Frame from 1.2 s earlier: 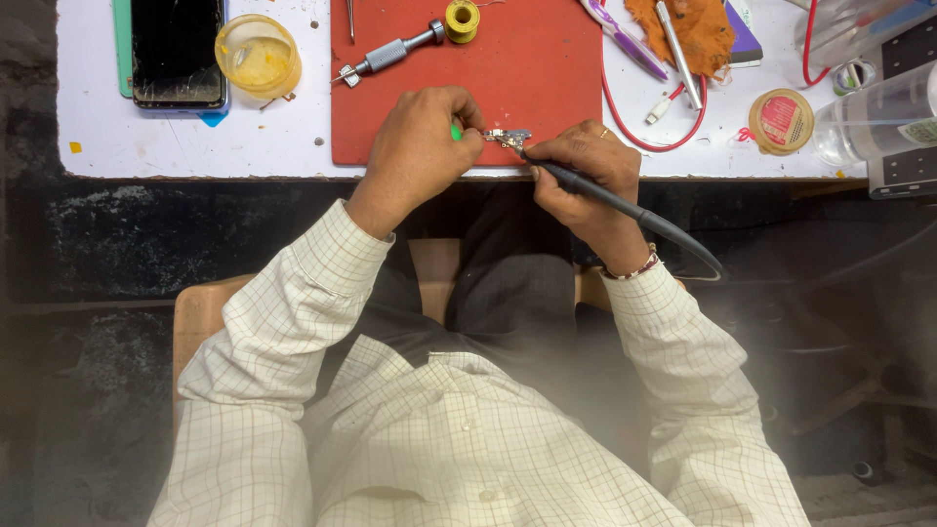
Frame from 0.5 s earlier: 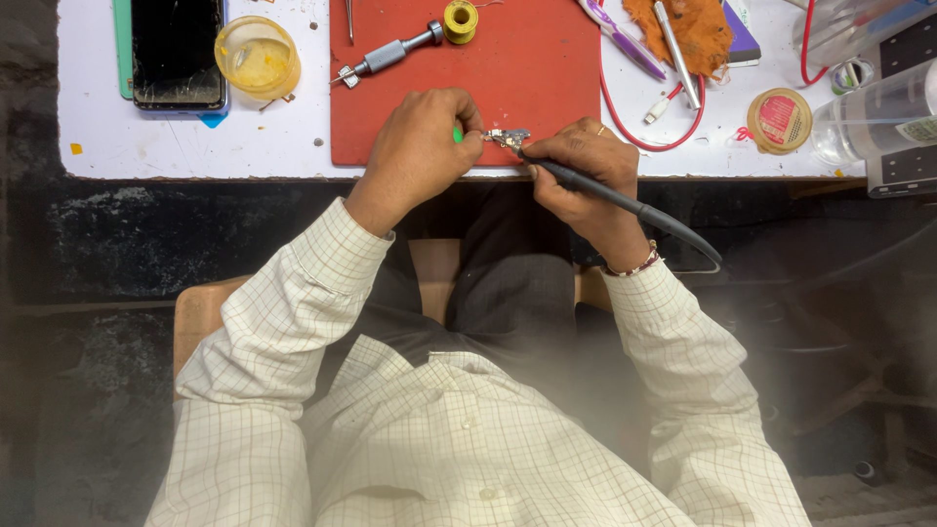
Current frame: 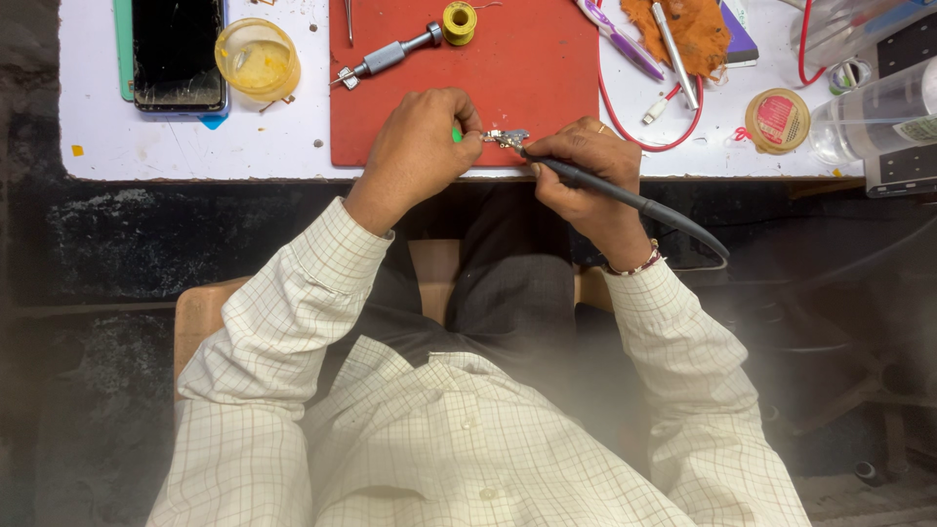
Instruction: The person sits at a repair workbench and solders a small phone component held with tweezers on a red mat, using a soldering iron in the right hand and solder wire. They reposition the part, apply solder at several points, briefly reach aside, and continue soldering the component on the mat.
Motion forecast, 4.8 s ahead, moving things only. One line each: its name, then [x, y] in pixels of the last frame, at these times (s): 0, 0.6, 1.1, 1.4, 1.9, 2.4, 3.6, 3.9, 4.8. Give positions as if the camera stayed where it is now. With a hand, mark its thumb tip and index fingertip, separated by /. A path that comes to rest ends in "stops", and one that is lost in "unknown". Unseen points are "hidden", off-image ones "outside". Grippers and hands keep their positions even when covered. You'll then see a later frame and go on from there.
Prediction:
black soldering iron: [584, 179] [583, 177] [583, 177] [586, 175] [587, 173] [587, 172] [598, 163] [601, 156] [589, 143]
green desoldering wick spool: [452, 135] [452, 135] [453, 136] [454, 136] [454, 136] [454, 134] [446, 132] [388, 103] [387, 75]
left hand: [471, 131]/[469, 132] [472, 132]/[468, 133] [473, 133]/[469, 133] [473, 131]/[469, 132] [473, 132]/[469, 132] [473, 131]/[469, 131] [470, 130]/[464, 129] [423, 96]/[415, 93] [480, 138]/[478, 134]
right hand: [541, 166]/[534, 146] [542, 165]/[537, 145] [541, 165]/[533, 145] [541, 162]/[535, 143] [543, 162]/[537, 141] [542, 161]/[536, 142] [555, 155]/[548, 138] [563, 144]/[557, 132] [565, 136]/[563, 109]

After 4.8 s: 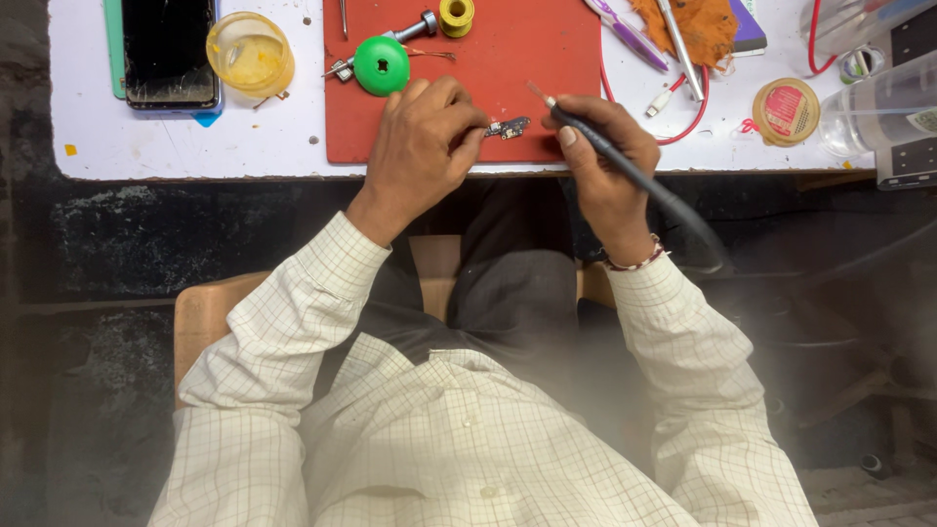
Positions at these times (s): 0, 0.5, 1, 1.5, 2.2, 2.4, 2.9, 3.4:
black soldering iron: [591, 136] [580, 161] [588, 177] stops
right hand: [567, 129]/[565, 102] [546, 137]/[543, 100] [554, 162]/[557, 145] [547, 166]/[546, 148] stops

